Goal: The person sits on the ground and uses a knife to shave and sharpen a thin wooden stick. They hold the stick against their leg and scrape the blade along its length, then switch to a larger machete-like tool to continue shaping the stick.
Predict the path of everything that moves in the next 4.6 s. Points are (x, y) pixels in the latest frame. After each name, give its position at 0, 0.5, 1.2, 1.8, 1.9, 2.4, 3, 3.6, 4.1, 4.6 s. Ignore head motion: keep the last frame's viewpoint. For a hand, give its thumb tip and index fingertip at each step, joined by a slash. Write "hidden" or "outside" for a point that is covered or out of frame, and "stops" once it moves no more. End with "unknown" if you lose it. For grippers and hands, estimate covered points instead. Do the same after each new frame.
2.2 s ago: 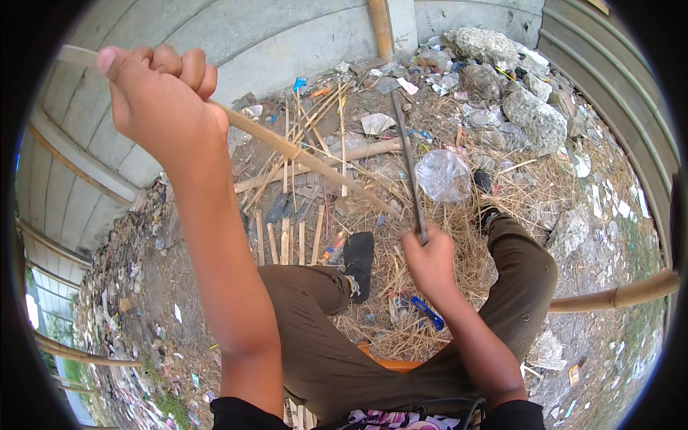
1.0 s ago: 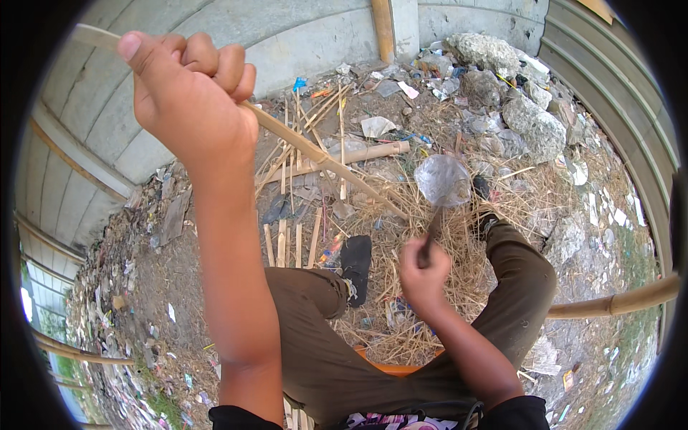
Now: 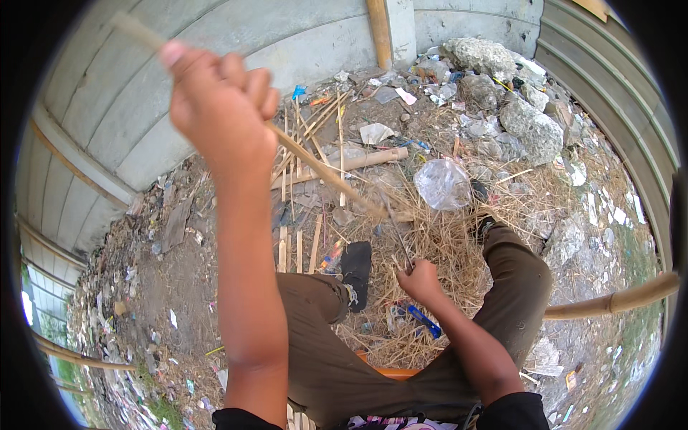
thin bamboo stick: (320, 169) (284, 188) (366, 177) (352, 185) (367, 184) (381, 176) (322, 189) (333, 176) (318, 176) (307, 168)
dark-bladed machete: (398, 236) (427, 212) (441, 181) (399, 241) (396, 226) (402, 218) (471, 176) (407, 234) (392, 266) (396, 249)
left hand: (163, 46)/(207, 82) (54, 96)/(85, 87) outside/(230, 31) (202, 1)/(205, 64) (212, 12)/(219, 75) (158, 3)/(236, 78) (143, 42)/(134, 85) (132, 7)/(197, 54) (139, 26)/(194, 64) (128, 41)/(183, 73)
right hand: (404, 252)/(411, 263) (415, 261)/(417, 275) (411, 248)/(413, 261) (396, 262)/(399, 274) (392, 267)/(395, 274) (392, 262)/(392, 274) (406, 253)/(414, 270) (396, 269)/(395, 275) (388, 271)/(392, 282) (389, 269)/(391, 279)

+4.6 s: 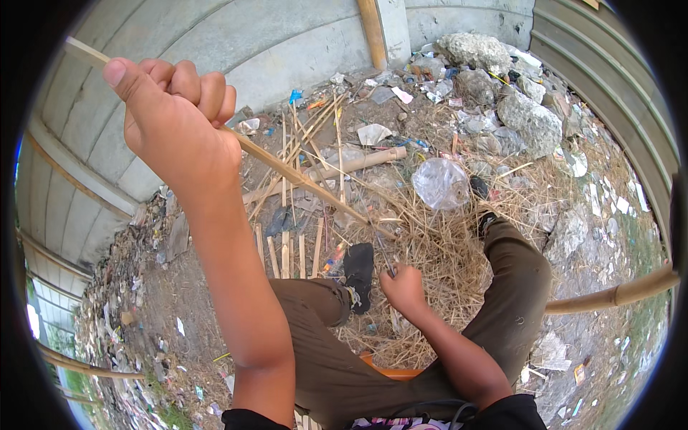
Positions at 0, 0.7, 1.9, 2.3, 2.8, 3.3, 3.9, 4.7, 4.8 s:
thin bamboo stick: (295, 176) (294, 180) (289, 188) (298, 192) (291, 193) (287, 184) (278, 181) (288, 167) (285, 176)
dark-bladed machete: (397, 249) (390, 163) (397, 211) (390, 256) (403, 265) (433, 175) (417, 163) (400, 270) (395, 281)
left hand: (113, 66)/(168, 92) (123, 56)/(178, 70) (121, 68)/(175, 87) (118, 72)/(166, 93) (133, 63)/(171, 85) (122, 80)/(160, 106) (128, 79)/(159, 100) (155, 57)/(184, 74) (146, 60)/(173, 79)
right hand: (390, 270)/(392, 280) (384, 250)/(387, 263) (388, 260)/(397, 271) (391, 281)/(395, 286) (398, 285)/(405, 291) (388, 246)/(398, 256) (391, 241)/(399, 254) (397, 285)/(400, 293) (395, 296)/(397, 301)

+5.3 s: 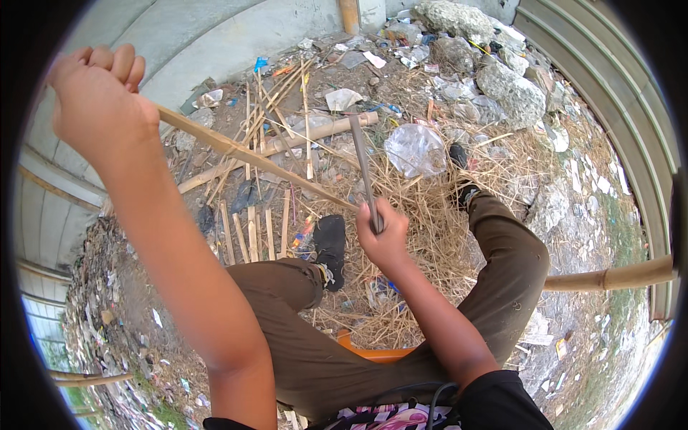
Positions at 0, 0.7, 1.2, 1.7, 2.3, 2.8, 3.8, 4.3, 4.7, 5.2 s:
thin bamboo stick: (229, 147) (238, 142) (215, 154) (213, 145) (237, 146) (246, 145) (201, 169) (239, 141) (248, 133) (239, 132)
dark-bladed machete: (363, 170) (411, 194) (403, 141) (382, 236) (457, 105) (359, 249) (372, 220) (462, 141) (435, 99) (384, 144)
right hand: (363, 210)/(369, 224) (382, 217)/(383, 228) (387, 204)/(391, 217) (384, 265)/(387, 273) (408, 199)/(415, 221) (356, 245)/(361, 253) (362, 242)/(367, 254) (385, 201)/(385, 223) (401, 186)/(406, 209) (377, 200)/(379, 214)

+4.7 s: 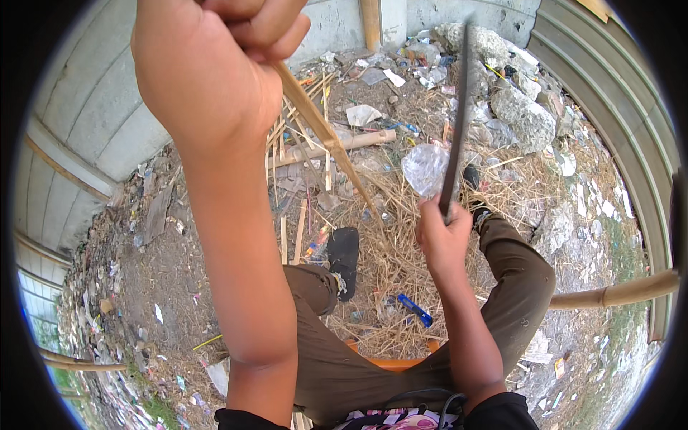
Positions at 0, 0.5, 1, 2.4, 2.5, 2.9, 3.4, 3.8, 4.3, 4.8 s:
thin bamboo stick: (330, 141) (302, 138) (306, 140) (333, 135) (316, 138) (330, 129) (324, 146) (309, 134) (295, 145) (325, 127)
dark-bladed machete: (459, 124) (408, 162) (446, 138) (390, 235) (401, 206) (385, 232) (377, 241) (411, 198) (390, 260) (411, 249)
right hand: (423, 202)/(426, 224) (398, 214)/(399, 228) (420, 201)/(419, 221) (383, 248)/(389, 257) (382, 232)/(385, 242) (379, 264)/(383, 275) (372, 270)/(380, 276) (396, 229)/(398, 244) (386, 282)/(390, 292) (408, 264)/(410, 269)

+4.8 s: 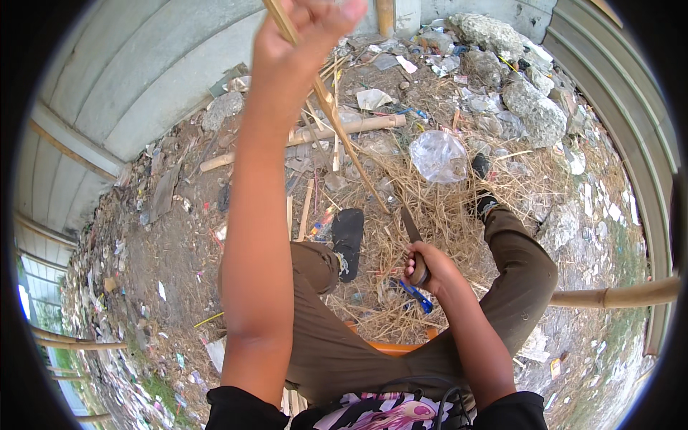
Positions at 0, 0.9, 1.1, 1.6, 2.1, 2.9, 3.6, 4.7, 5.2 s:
thin bamboo stick: (327, 103) (282, 152) (283, 148) (302, 143) (289, 156) (285, 149) (282, 141) (261, 132) (166, 142)
dark-bladed machete: (413, 233) (360, 199) (362, 196) (400, 192) (364, 166) (374, 199) (363, 209) (377, 231) (398, 225)
left hand: (340, 2)/(340, 14) (294, 124)/(313, 178) (292, 125)/(308, 172) (308, 120)/(322, 168) (290, 134)/(314, 178) (284, 135)/(317, 177) (285, 132)/(315, 177) (262, 125)/(297, 166) (158, 133)/(220, 159)
right hand: (409, 248)/(411, 254) (373, 244)/(368, 265) (372, 234)/(370, 258) (397, 221)/(393, 246) (381, 216)/(376, 243) (380, 231)/(378, 256) (368, 229)/(365, 253) (381, 247)/(379, 265) (400, 240)/(393, 258)

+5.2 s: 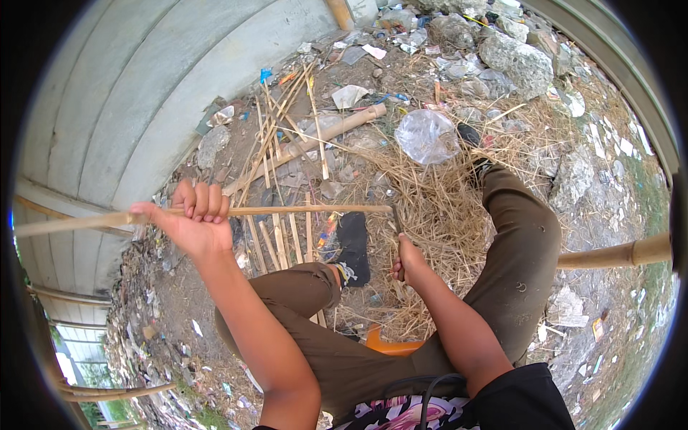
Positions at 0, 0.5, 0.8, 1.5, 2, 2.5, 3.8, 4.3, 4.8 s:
thin bamboo stick: (138, 217) (178, 171) (183, 170) (202, 170) (193, 176) (182, 190) (193, 179) (213, 167) (225, 161)
dark-bladed machete: (397, 219) (390, 218) (324, 210) (322, 201) (349, 211) (295, 208) (329, 215) (359, 196) (346, 202)
left hand: (129, 211)/(186, 215) (177, 174)/(233, 184) (183, 172)/(238, 185) (209, 172)/(260, 194) (197, 177)/(251, 195) (184, 192)/(236, 203) (194, 185)/(247, 196) (209, 180)/(266, 195) (216, 178)/(272, 193)
right hand: (403, 234)/(400, 255) (388, 237)/(388, 261) (350, 256)/(362, 280) (350, 260)/(357, 273) (359, 246)/(362, 267) (335, 260)/(344, 277) (350, 241)/(355, 267) (378, 227)/(383, 256) (369, 231)/(379, 262)

